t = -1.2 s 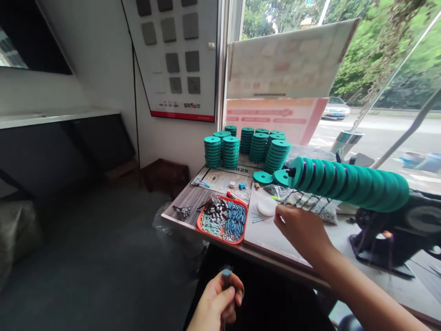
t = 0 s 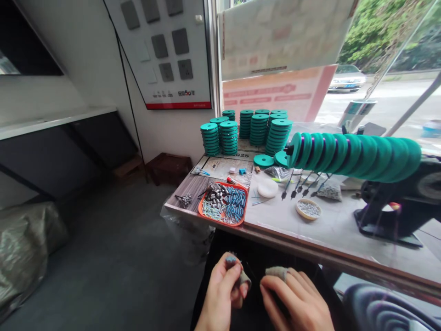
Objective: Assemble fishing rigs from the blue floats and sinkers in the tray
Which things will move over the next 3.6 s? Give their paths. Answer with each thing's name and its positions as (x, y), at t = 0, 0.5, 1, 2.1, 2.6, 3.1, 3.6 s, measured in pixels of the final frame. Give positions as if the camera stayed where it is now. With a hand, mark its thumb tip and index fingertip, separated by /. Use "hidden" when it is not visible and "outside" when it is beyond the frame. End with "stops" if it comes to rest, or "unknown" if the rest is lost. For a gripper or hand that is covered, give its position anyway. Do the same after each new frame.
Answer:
bundle of light-blue line stoppers: (230, 261) (232, 265) (242, 278) (213, 254) (223, 249) (177, 224) (229, 255)
left hand: (242, 262)/(239, 269) (243, 263)/(240, 277) (253, 270)/(249, 284) (227, 252)/(228, 270) (233, 248)/(230, 271) (206, 232)/(204, 247) (241, 258)/(236, 264)
right hand: (272, 284)/(266, 289) (269, 285)/(263, 291) (270, 280)/(266, 287) (255, 285)/(257, 301) (251, 295)/(257, 304) (261, 300)/(282, 321) (263, 282)/(266, 302)

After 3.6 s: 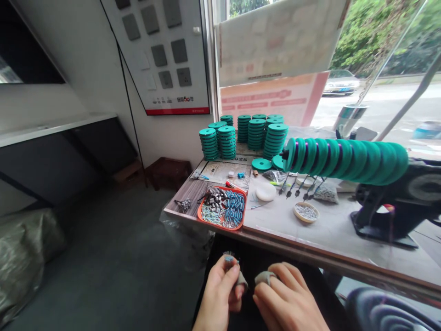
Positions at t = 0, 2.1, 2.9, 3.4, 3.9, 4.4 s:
bundle of light-blue line stoppers: (229, 259) hidden hidden (215, 208) (213, 256) (213, 258)
left hand: (241, 262)/(236, 268) (214, 205)/(217, 208) (219, 206)/(215, 209) (222, 213)/(218, 220) (242, 263)/(227, 256) (242, 269)/(226, 257)
right hand: (262, 286)/(266, 307) (261, 281)/(263, 295) unknown

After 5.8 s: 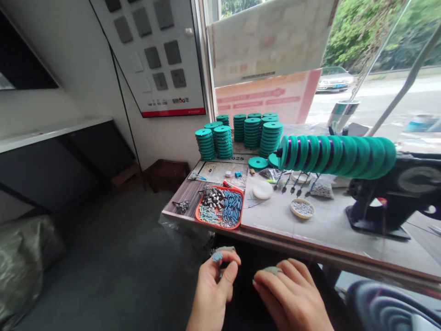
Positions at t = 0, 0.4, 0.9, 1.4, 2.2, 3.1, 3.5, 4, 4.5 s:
bundle of light-blue line stoppers: (217, 257) (226, 270) (197, 253) (216, 278) (225, 262) (226, 265) (225, 265) (225, 265) (230, 271)
left hand: (240, 260)/(237, 263) (259, 274)/(249, 278) (221, 255)/(212, 271) (241, 271)/(235, 285) (237, 263)/(232, 269) (236, 264)/(233, 279) (236, 266)/(234, 281) (236, 265)/(233, 282) (239, 267)/(235, 288)
right hand: (264, 279)/(259, 284) (263, 278)/(259, 283) (324, 200)/(307, 197) (272, 276)/(251, 242) (265, 285)/(259, 289) (263, 286)/(258, 287) (264, 287)/(258, 289) (263, 286)/(257, 288) (265, 281)/(258, 281)

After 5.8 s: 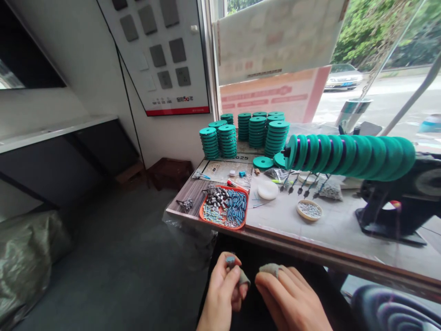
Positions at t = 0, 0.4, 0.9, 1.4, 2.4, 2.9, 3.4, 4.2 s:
bundle of light-blue line stoppers: (230, 261) (230, 264) (234, 268) (240, 277) (192, 253) (230, 259) (232, 261) (236, 268)
left hand: (240, 264)/(237, 268) (245, 265)/(239, 277) (247, 267)/(242, 283) (248, 271)/(244, 287) (210, 253)/(208, 263) (240, 263)/(235, 271) (243, 261)/(238, 272) (243, 268)/(241, 274)
right hand: (266, 280)/(261, 288) (264, 284)/(261, 295) (262, 285)/(262, 296) (274, 277)/(267, 285) (269, 296)/(276, 321) (264, 280)/(261, 289) (261, 284)/(260, 297) (271, 280)/(266, 290)

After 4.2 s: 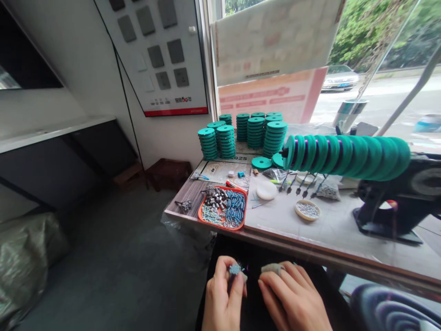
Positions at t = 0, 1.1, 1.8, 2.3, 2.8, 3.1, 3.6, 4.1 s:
bundle of light-blue line stoppers: (235, 269) (229, 273) (224, 264) (235, 272) (211, 265) (217, 271) hidden hidden
left hand: (242, 269)/(240, 275) (240, 267)/(242, 285) (237, 273)/(233, 266) (269, 279)/(258, 283) (237, 267)/(224, 278) (247, 273)/(235, 289) (224, 215)/(229, 218) (230, 216)/(230, 215)
right hand: (270, 281)/(266, 291) (261, 289)/(264, 305) (268, 281)/(267, 290) (262, 279)/(263, 291) (338, 190)/(320, 189) (266, 281)/(250, 274) (267, 273)/(262, 278) (264, 270)/(259, 271)

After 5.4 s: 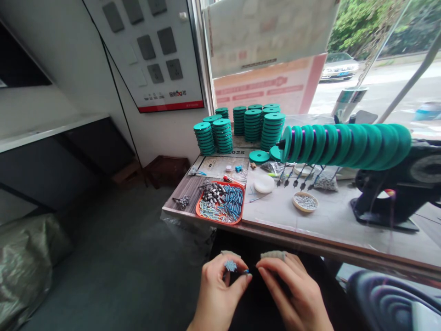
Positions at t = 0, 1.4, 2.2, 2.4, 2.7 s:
bundle of light-blue line stoppers: (231, 267) (234, 264) (217, 255) (218, 252) (230, 255)
left hand: (252, 272)/(246, 273) (254, 271)/(249, 262) (242, 258)/(234, 269) (242, 258)/(235, 260) (238, 255)/(236, 261)
right hand: (267, 270)/(262, 272) (264, 271)/(258, 271) (259, 274)/(254, 276) (262, 272)/(257, 275) (263, 274)/(258, 281)

